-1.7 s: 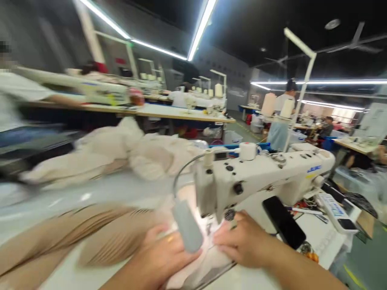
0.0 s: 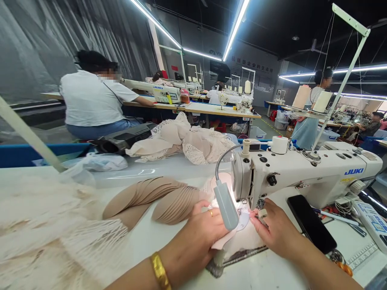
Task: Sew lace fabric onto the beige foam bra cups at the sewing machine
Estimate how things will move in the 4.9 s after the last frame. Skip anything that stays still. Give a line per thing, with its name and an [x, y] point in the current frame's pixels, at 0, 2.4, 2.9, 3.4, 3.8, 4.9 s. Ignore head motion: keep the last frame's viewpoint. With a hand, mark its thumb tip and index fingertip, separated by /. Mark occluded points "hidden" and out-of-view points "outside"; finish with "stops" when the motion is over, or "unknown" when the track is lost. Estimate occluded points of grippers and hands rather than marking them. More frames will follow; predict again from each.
cream lace piece with foam cup: [237, 234] hidden hidden [206, 214] [213, 218] hidden

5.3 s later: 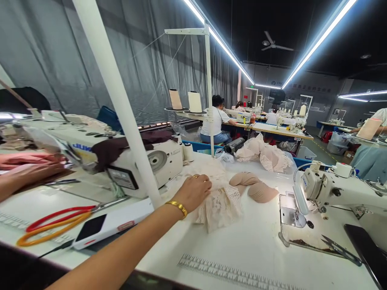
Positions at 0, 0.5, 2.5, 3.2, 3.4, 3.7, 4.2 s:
cream lace fabric piece: [209, 196] [252, 194] [277, 226] [289, 232] [289, 232] [290, 240] [291, 264]
slim metal snips: [323, 250] [323, 250] [332, 238] [315, 248] [334, 244] [310, 240] hidden
left hand: [227, 186]/[227, 178] [254, 197]/[254, 204] [277, 228]/[274, 244] [265, 226]/[267, 225] [271, 217]/[267, 209] [288, 258]/[292, 262] [281, 239]/[281, 238]

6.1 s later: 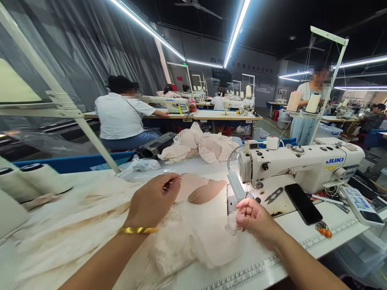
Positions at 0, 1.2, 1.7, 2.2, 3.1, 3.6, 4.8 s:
cream lace fabric piece: [209, 238] hidden [234, 218] [238, 216] [242, 215] [239, 218] [238, 213]

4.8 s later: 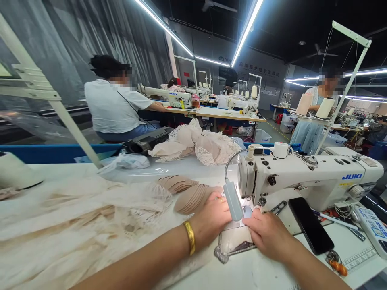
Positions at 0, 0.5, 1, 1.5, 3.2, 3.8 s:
cream lace fabric piece: [235, 231] [231, 247] outside outside [259, 287] [252, 265]
beige foam bra cup: [233, 226] [231, 249] outside outside [248, 275] [245, 248]
left hand: [232, 214]/[236, 223] [232, 240]/[231, 239] outside/[247, 277] [235, 287]/[241, 262] outside [231, 267]/[240, 264]
right hand: [254, 226]/[249, 232] [235, 243]/[238, 223] unknown

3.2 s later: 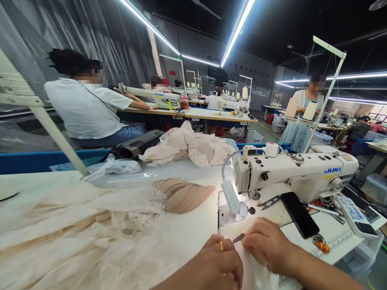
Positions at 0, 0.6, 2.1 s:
cream lace fabric piece: [255, 270] [248, 256] [236, 247]
beige foam bra cup: [245, 262] [242, 242] [237, 229]
left hand: outside/[234, 283] [229, 261]/[237, 257] unknown
right hand: [246, 247]/[238, 253] [249, 223]/[243, 230] [253, 223]/[252, 233]

